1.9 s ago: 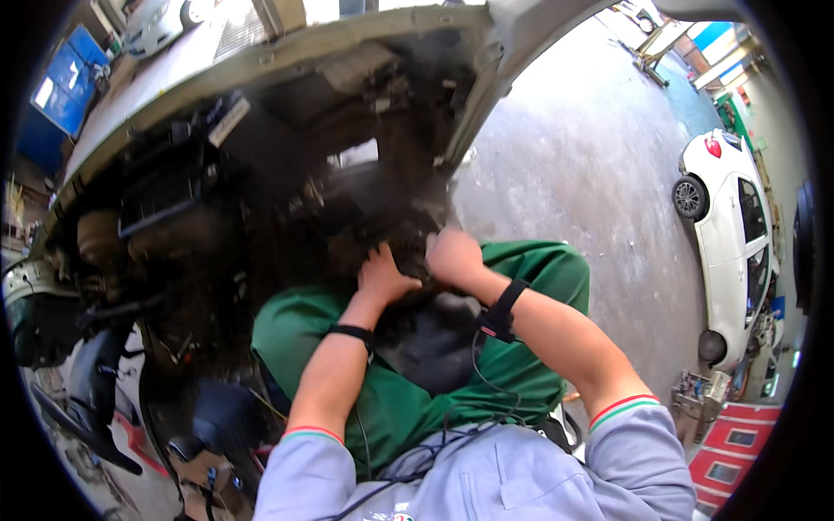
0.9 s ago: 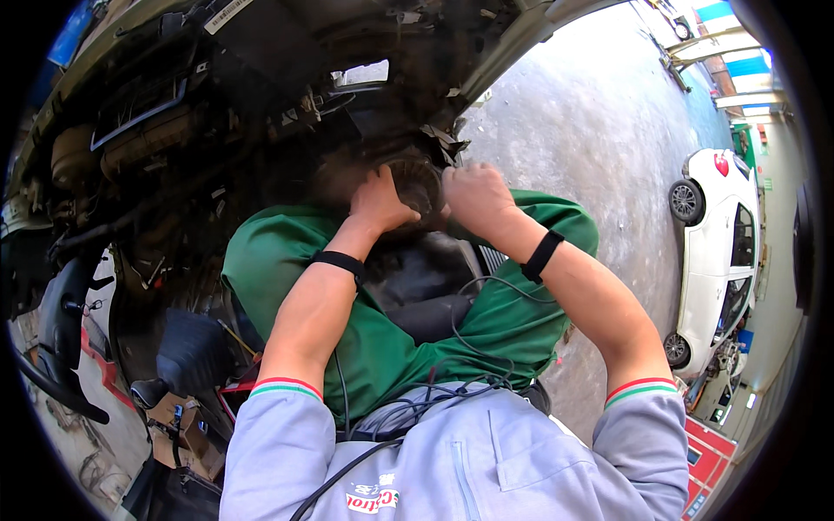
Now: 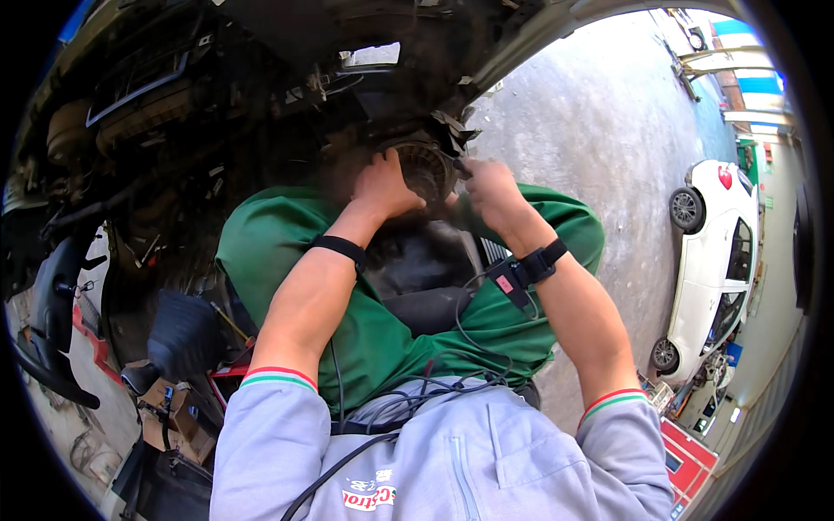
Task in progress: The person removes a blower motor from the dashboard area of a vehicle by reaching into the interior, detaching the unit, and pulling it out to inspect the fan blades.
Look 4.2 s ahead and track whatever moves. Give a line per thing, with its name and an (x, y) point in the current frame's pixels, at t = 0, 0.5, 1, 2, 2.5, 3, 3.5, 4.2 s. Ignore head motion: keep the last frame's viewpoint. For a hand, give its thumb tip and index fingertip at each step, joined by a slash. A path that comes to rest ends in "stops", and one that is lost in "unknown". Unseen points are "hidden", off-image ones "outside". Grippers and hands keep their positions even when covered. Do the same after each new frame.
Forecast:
dusty round blower motor with fan: (418, 176) (415, 177) (417, 176) (416, 173) (419, 173) (417, 176) (415, 173) (387, 186)
screwdriver with dark handle and steel shaft: (459, 168) hidden hidden (454, 172) (454, 169) (453, 166) (452, 163) (428, 193)
left hand: (418, 204)/(389, 154) (417, 205)/(387, 155) (417, 206)/(388, 157) (418, 203)/(388, 157) (419, 205)/(389, 158) (416, 205)/(385, 158) (418, 204)/(387, 156) (347, 152)/(356, 145)
right hand: (465, 164)/(460, 178) (455, 179)/(461, 176) (465, 173)/(471, 172) (466, 162)/(457, 173) (452, 183)/(464, 178) (454, 181)/(463, 183) (452, 169)/(459, 181) (434, 211)/(444, 199)

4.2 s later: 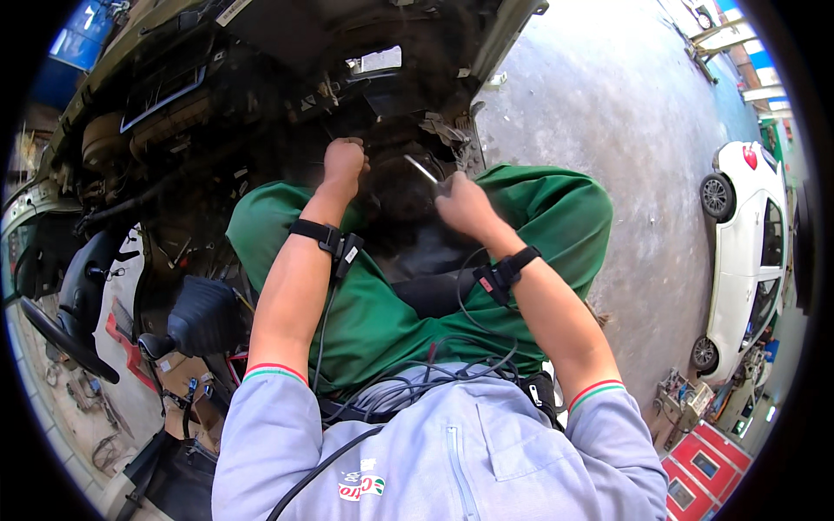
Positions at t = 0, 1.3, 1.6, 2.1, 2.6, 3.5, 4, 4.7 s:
dusty round blower motor with fan: (395, 176) (413, 136) (420, 126) (417, 125) (420, 131) stops
screwdriver with dark handle and steel shaft: (434, 181) (442, 124) (454, 110) stops
left hand: (355, 147)/(364, 141) (364, 154)/(368, 156) (379, 147)/(379, 145) (374, 130)/(370, 129) (384, 132)/(379, 130) (381, 131)/(377, 133) stops
right hand: (441, 197)/(451, 186) (430, 139)/(452, 137) (438, 123)/(457, 123) (436, 125)/(457, 119) (437, 130)/(455, 126) stops

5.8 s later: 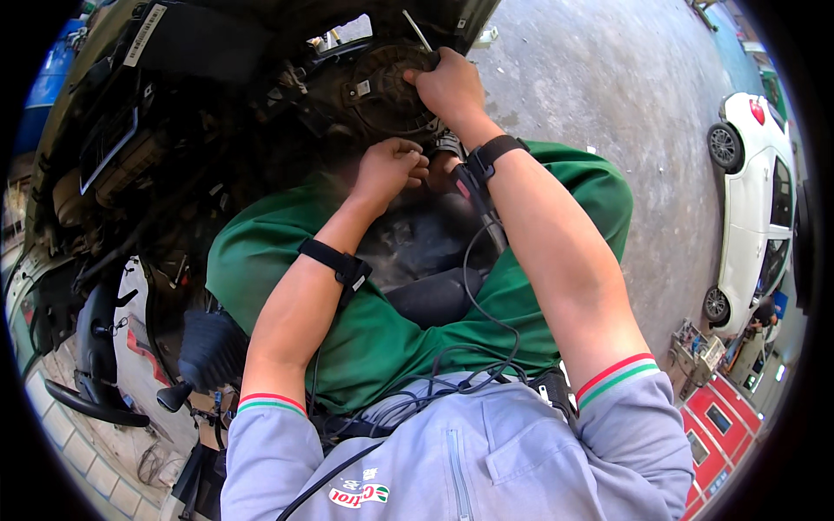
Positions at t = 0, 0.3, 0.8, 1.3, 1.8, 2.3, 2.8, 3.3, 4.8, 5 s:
dusty round blower motor with fan: (392, 90) (389, 84) (388, 85) (390, 82) (370, 87) (357, 71) (360, 60) (413, 51) (404, 72) (402, 71)
screwdriver with dark handle and steel shaft: (429, 48) (427, 45) (426, 49) (429, 47) (405, 53) (391, 39) (394, 32) (475, 69) (463, 111) (450, 106)
left hand: (418, 155)/(422, 151) (429, 127)/(430, 121) (434, 131)/(428, 127) (432, 133)/(426, 124) (407, 133)/(404, 125) (389, 128)/(380, 116) (391, 120)/(380, 106) (416, 94)/(412, 88) (435, 117)/(430, 109) (435, 116)/(429, 110)
right hand: (410, 74)/(435, 66) (408, 70)/(432, 60) (407, 75)/(431, 68) (410, 76)/(433, 69) (403, 81)/(414, 72) (398, 71)/(404, 59) (396, 64)/(403, 55) (476, 89)/(478, 85) (476, 116)/(477, 109) (469, 107)/(468, 98)

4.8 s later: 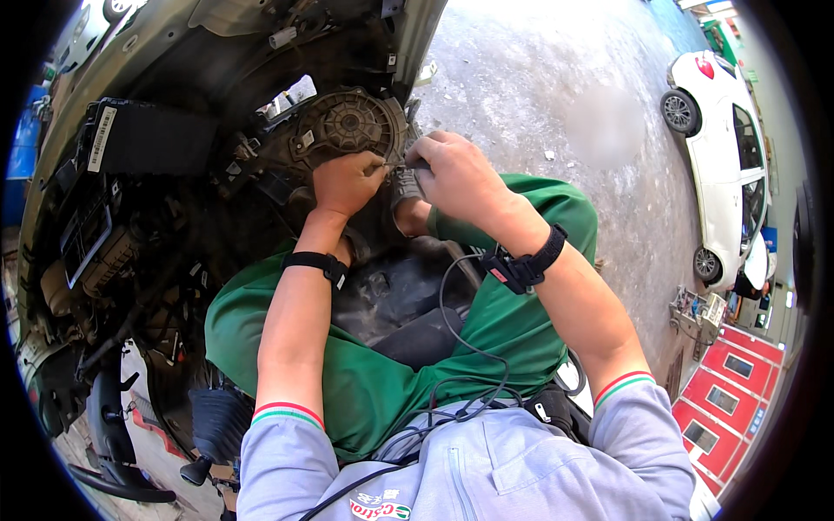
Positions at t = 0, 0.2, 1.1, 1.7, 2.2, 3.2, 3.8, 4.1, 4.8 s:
screwdriver with dark handle and steel shaft: (409, 164) (396, 163) hidden hidden hidden (398, 163) (396, 162) (404, 155) (392, 162)
right hand: (423, 167)/(422, 160) (414, 160)/(412, 151) (401, 172)/(403, 159) (408, 168)/(411, 155) (406, 163)/(410, 150) (406, 160)/(425, 160) (409, 152)/(425, 154) (427, 153)/(433, 150) (424, 167)/(425, 159)

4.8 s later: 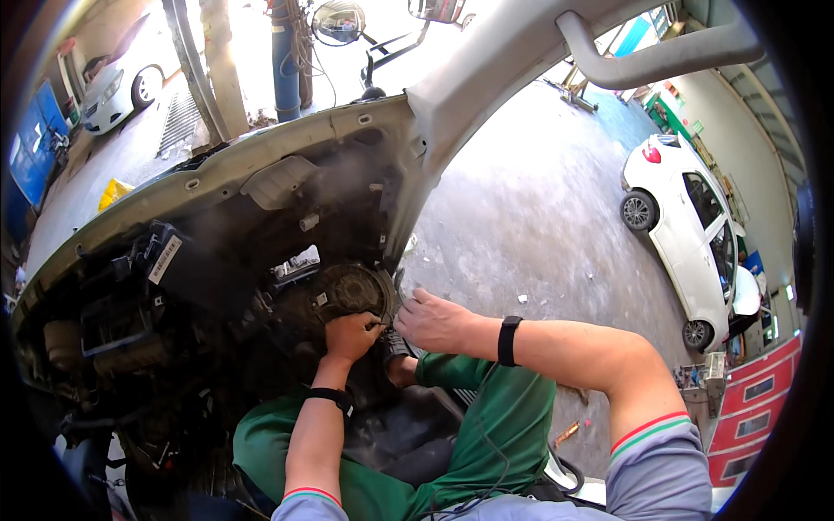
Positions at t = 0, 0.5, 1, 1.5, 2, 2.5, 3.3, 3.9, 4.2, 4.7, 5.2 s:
right hand: (414, 329)/(414, 322) (422, 321)/(431, 324) (409, 319)/(420, 328) (403, 334)/(410, 327) (411, 325)/(410, 320) (410, 326)/(417, 321) (412, 328)/(417, 322) (418, 328)/(418, 320) (420, 321)/(431, 322) (410, 323)/(424, 321) (421, 330)/(421, 323)

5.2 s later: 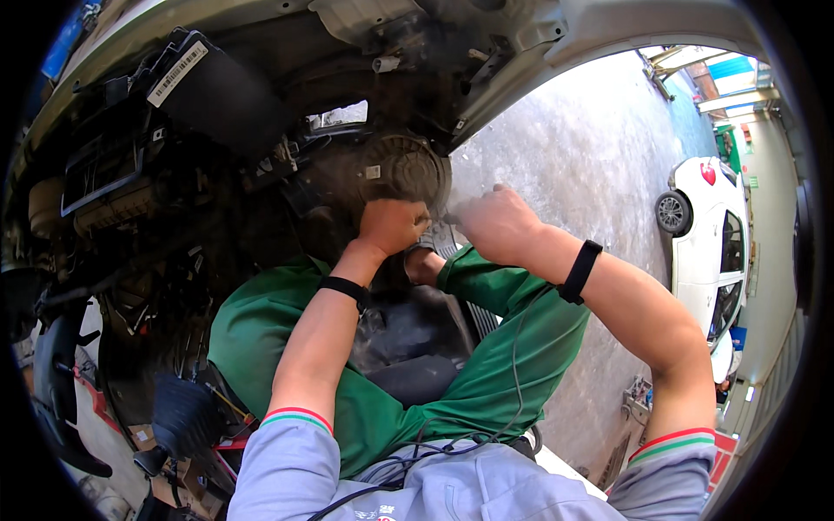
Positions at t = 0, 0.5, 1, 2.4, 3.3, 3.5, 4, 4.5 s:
screwdriver with dark handle and steel shaft: (447, 219) (447, 229) (422, 170) (407, 169) (420, 145) (395, 146) (408, 148) (397, 150)
left hand: (429, 223)/(422, 217) (419, 234)/(409, 229) (426, 220)/(414, 218) (419, 217)/(411, 221) (425, 220)/(414, 218) (429, 219)/(419, 218) (430, 217)/(424, 216) (431, 216)/(426, 214)
right hand: (471, 233)/(472, 224) (456, 241)/(473, 236) (427, 178)/(443, 174) (416, 177)/(429, 172) (426, 166)/(433, 146) (407, 150)/(400, 134) (419, 144)/(420, 133) (395, 150)/(400, 136)

